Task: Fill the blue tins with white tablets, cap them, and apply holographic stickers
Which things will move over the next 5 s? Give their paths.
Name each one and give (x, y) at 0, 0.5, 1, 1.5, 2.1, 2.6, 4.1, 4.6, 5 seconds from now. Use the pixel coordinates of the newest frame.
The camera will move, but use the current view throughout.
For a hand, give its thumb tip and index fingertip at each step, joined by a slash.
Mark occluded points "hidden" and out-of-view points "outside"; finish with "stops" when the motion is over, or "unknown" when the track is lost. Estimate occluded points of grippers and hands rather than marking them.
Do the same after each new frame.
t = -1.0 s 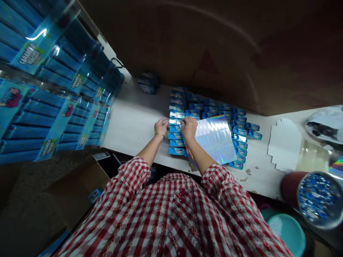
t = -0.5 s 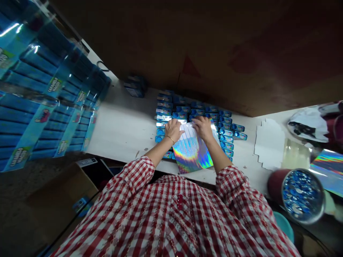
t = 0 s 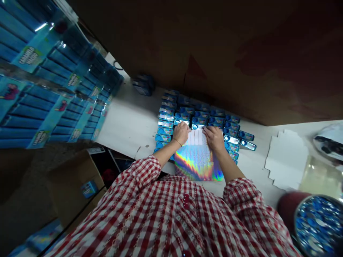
holographic sticker sheet: (197, 156) (205, 158) (202, 152) stops
holographic sticker strip: hidden (211, 140) (166, 135) (160, 132) (163, 131) hidden hidden hidden hidden
holographic sticker strip: hidden hidden hidden hidden hidden hidden hidden (195, 145) (162, 143)
left hand: (191, 130)/(189, 130) (191, 130)/(190, 131) (160, 132)/(161, 132) (155, 130)/(153, 125) (157, 132)/(160, 128) (160, 119)/(163, 115) (200, 134)/(197, 130) (184, 138)/(188, 134) (158, 143)/(159, 138)
right hand: (204, 132)/(202, 129) (214, 138)/(214, 141) (173, 134)/(174, 136) (165, 130)/(165, 133) (168, 136)/(166, 130) (163, 124)/(162, 116) (210, 135)/(208, 133) (200, 143)/(200, 146) (167, 143)/(169, 145)

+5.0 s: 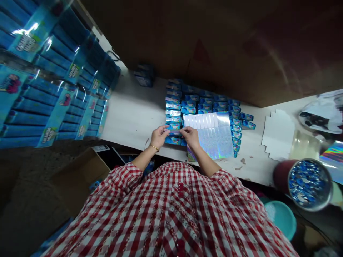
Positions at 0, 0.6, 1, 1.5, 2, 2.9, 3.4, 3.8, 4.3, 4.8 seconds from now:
holographic sticker strip: hidden hidden hidden hidden hidden hidden hidden (235, 121) (188, 134) (171, 132)
left hand: (170, 130)/(170, 126) (163, 127)/(163, 123) (160, 125)/(161, 125) (165, 124)/(163, 126) (159, 121)/(161, 119) (209, 116)/(208, 118) (211, 117)/(209, 118) (216, 114)/(217, 113) (183, 134)/(181, 130) (165, 132)/(162, 128)
right hand: (180, 129)/(180, 132) (177, 125)/(177, 124) (179, 131)/(173, 125) (179, 131)/(173, 125) (176, 131)/(169, 126) (220, 118)/(219, 113) (222, 123)/(219, 120) (241, 121)/(240, 125) (194, 133)/(194, 134) (177, 132)/(176, 134)

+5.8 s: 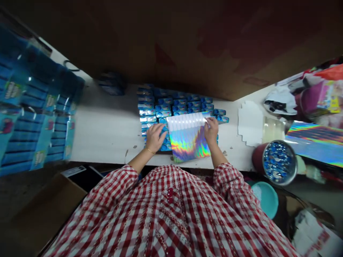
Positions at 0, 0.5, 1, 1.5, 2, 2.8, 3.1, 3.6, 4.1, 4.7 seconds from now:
holographic sticker sheet: (189, 136) (191, 138) (193, 139) (196, 132) stops
row of blue tins: (147, 114) (147, 114) (147, 114) (147, 114) (147, 114) (147, 114) (148, 118) (151, 123) (138, 126) (125, 120)
holographic sticker strip: hidden hidden (214, 122) (175, 137) (151, 148) (153, 147) hidden hidden hidden hidden
left hand: (166, 132)/(166, 125) (192, 127)/(189, 115) (194, 125)/(192, 116) (170, 137)/(168, 133) (145, 147)/(141, 143) (145, 153)/(147, 145) (160, 140)/(155, 128) (164, 141)/(160, 131) (152, 141)/(152, 134) (150, 142)/(155, 132)
right hand: (206, 122)/(203, 117) (205, 118)/(202, 114) (219, 124)/(217, 127) (181, 138)/(182, 138) (156, 146)/(157, 148) (159, 156)/(156, 148) (159, 134)/(159, 125) (136, 112)/(140, 98) (116, 114)/(125, 100) (141, 90)/(138, 84)

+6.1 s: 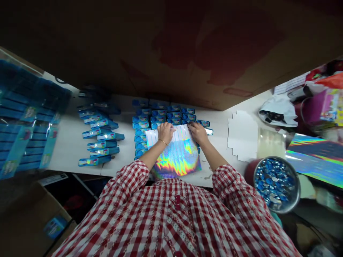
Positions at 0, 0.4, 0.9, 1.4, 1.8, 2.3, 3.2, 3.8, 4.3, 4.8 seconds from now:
holographic sticker sheet: (174, 151) (175, 150) (171, 150) (171, 150) (171, 150) (171, 150) (175, 149) (167, 151) (147, 175) (164, 182)
holographic sticker strip: hidden (195, 130) (165, 150) (138, 160) (139, 160) (141, 159) hidden hidden hidden hidden
left hand: (175, 129)/(173, 128) (175, 129)/(174, 128) (156, 154)/(160, 145) (132, 161)/(133, 154) (134, 160)/(133, 154) (130, 160)/(135, 155) (153, 143)/(149, 131) (142, 143)/(144, 135) (141, 162)/(147, 163) (129, 150)/(138, 154)
right hand: (189, 128)/(187, 125) (197, 133)/(195, 134) (169, 149)/(172, 150) (142, 157)/(145, 159) (145, 158)/(145, 161) (148, 167)/(144, 159) (197, 140)/(202, 135) (194, 148)/(199, 138) (151, 158)/(145, 152) (179, 160)/(184, 157)

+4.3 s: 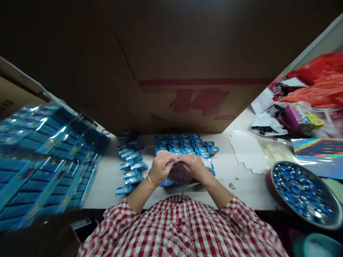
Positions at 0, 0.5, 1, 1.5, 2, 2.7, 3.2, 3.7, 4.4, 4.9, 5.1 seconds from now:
holographic sticker sheet: (181, 171) (192, 173) (186, 167) (186, 170) (198, 165) stops
holographic sticker strip: hidden hidden hidden hidden hidden (181, 163) (166, 171) (162, 176) (165, 176) hidden hidden
left hand: (176, 161)/(179, 163) (171, 151)/(174, 155) (177, 153)/(175, 154) (170, 153)/(167, 152) (181, 155)/(178, 159) (176, 156)/(177, 159) (162, 172)/(161, 171) (158, 176)/(156, 173) (160, 169)/(159, 166) (177, 159)/(177, 161) (177, 159)/(177, 161)
right hand: (179, 163)/(174, 161) (197, 161)/(200, 163) (192, 159)/(196, 159) (200, 163)/(199, 165) (207, 146)/(207, 147) (183, 162)/(182, 163) (170, 169)/(171, 170) (167, 173)/(167, 175) (172, 181)/(168, 175) (181, 159)/(178, 157) (183, 160)/(182, 162)

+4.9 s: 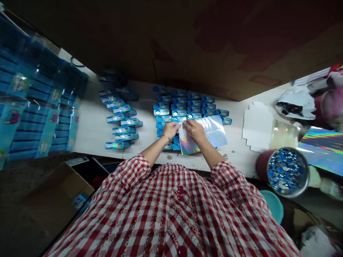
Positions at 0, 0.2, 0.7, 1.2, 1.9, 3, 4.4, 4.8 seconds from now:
holographic sticker strip: hidden (187, 126) (173, 131) (161, 132) (162, 131) hidden hidden hidden
holographic sticker strip: hidden hidden hidden hidden hidden (190, 127) (161, 125) (161, 125)
left hand: (180, 125)/(180, 127) (180, 124)/(179, 127) (166, 130)/(167, 128) (154, 131)/(152, 128) (157, 132)/(154, 129) (182, 121)/(183, 121) (156, 126)/(155, 122) (152, 123)/(154, 120)
right hand: (185, 126)/(181, 122) (189, 129)/(187, 130) (180, 131)/(181, 134) (167, 131)/(167, 134) (167, 132)/(168, 129) (193, 128)/(192, 129) (167, 126)/(167, 126) (170, 134)/(166, 126)

